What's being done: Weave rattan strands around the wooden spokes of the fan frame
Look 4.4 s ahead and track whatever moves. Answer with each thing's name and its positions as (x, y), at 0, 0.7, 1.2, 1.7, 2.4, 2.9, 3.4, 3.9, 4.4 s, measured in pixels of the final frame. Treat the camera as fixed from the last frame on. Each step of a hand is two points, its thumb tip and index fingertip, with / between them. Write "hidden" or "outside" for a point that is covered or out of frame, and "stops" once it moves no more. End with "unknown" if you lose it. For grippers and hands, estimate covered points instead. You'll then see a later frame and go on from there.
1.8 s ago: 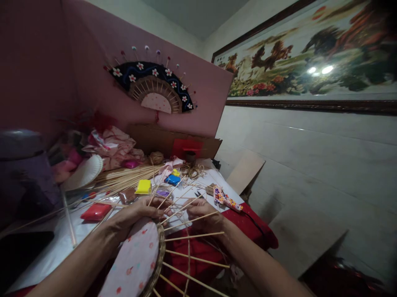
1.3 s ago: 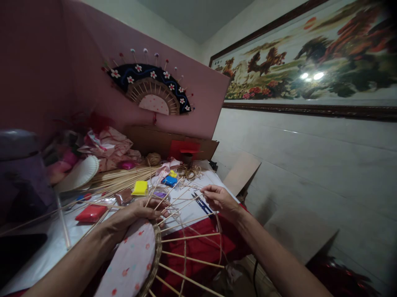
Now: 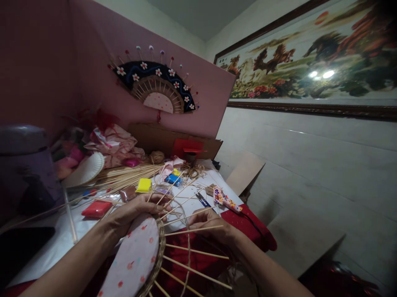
tan rattan strand: (185, 216) (183, 216) (184, 216) (184, 217) (187, 217) (191, 211) (180, 210) (176, 209) (176, 209)
right hand: (191, 229)/(189, 227) (186, 227)/(184, 226) (186, 227)/(185, 228) (185, 228)/(185, 228) (195, 219)/(190, 221) (203, 206)/(194, 205) (185, 212)/(174, 203) (183, 216)/(173, 204) (181, 215)/(172, 205)

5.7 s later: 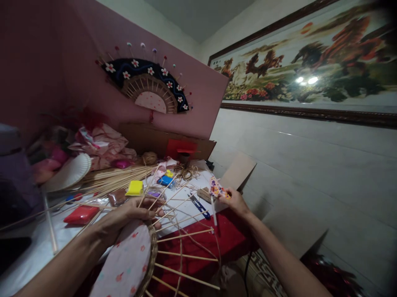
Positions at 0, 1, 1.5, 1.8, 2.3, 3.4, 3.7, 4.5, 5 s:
floral-patterned hot glue gun: (219, 191) (188, 198) (187, 198) (186, 198) (187, 198) (188, 197) (188, 197) (188, 198) (191, 197)
right hand: (219, 196)/(223, 195) (189, 203)/(193, 215) (190, 201)/(190, 215) (189, 200)/(190, 215) (189, 201)/(190, 217) (190, 202)/(191, 217) (190, 201)/(192, 218) (191, 203)/(196, 218) (195, 201)/(200, 215)

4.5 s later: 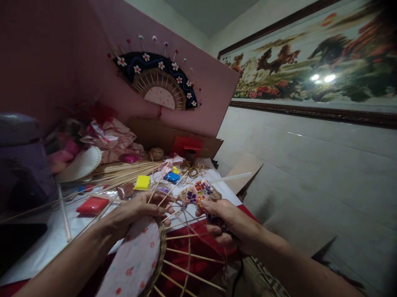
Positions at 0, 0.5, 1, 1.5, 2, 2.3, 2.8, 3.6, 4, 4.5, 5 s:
tan rattan strand: (193, 232) (193, 232) (194, 231) (194, 232) (178, 205) (176, 204) stops
floral-patterned hot glue gun: (199, 195) (203, 194) (216, 198) (223, 201) stops

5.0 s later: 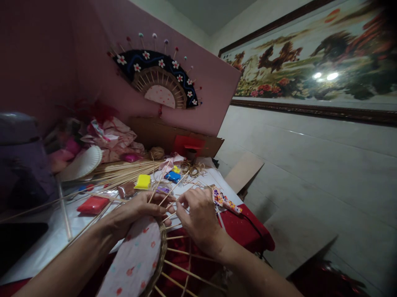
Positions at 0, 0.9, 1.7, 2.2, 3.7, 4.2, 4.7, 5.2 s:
tan rattan strand: (177, 201) (176, 201) (176, 202) (178, 203) (194, 214) (199, 218) (200, 222) (207, 213)
left hand: (169, 211)/(177, 200) (170, 213)/(178, 200) (167, 213)/(173, 203) (168, 212)/(173, 201) (165, 207)/(172, 196) stops
right hand: (179, 201)/(181, 206) (179, 203)/(180, 206) (179, 210)/(175, 207) (188, 209)/(180, 204) (218, 201)/(198, 209) (207, 220)/(203, 216) (204, 227)/(204, 227) (225, 210)/(222, 221)

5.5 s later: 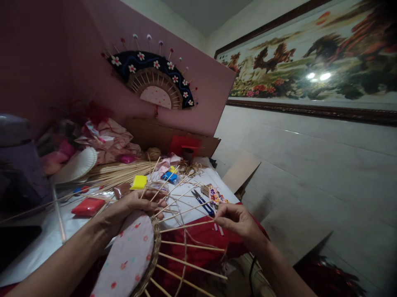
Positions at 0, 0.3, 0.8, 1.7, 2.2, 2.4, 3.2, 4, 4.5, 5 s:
tan rattan strand: (203, 214) (204, 218) (191, 238) (200, 232) (201, 220) (200, 221) (193, 227) (182, 208) (178, 199) (179, 193)
left hand: (161, 207)/(167, 195) (161, 208)/(168, 195) (161, 208)/(168, 195) (159, 205)/(165, 195) (156, 202)/(162, 189) (155, 200)/(160, 188) (155, 199)/(160, 187) (155, 200)/(161, 187) (157, 199)/(162, 188) (153, 184)/(150, 183)
right hand: (216, 217)/(219, 223) (214, 225)/(216, 232) (201, 260)/(194, 264) (211, 243)/(206, 246) (207, 221)/(205, 228) (205, 220)/(206, 230) (201, 228)/(197, 232) (192, 207)/(184, 206) (187, 196)/(183, 196) (184, 190)/(183, 192)

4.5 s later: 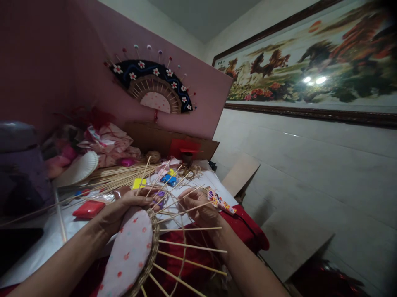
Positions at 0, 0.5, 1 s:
left hand: (156, 201)/(161, 190) (152, 187)/(149, 186) (172, 209)/(172, 199)
right hand: (185, 198)/(182, 198) (183, 192)/(181, 195) (177, 187)/(179, 193)

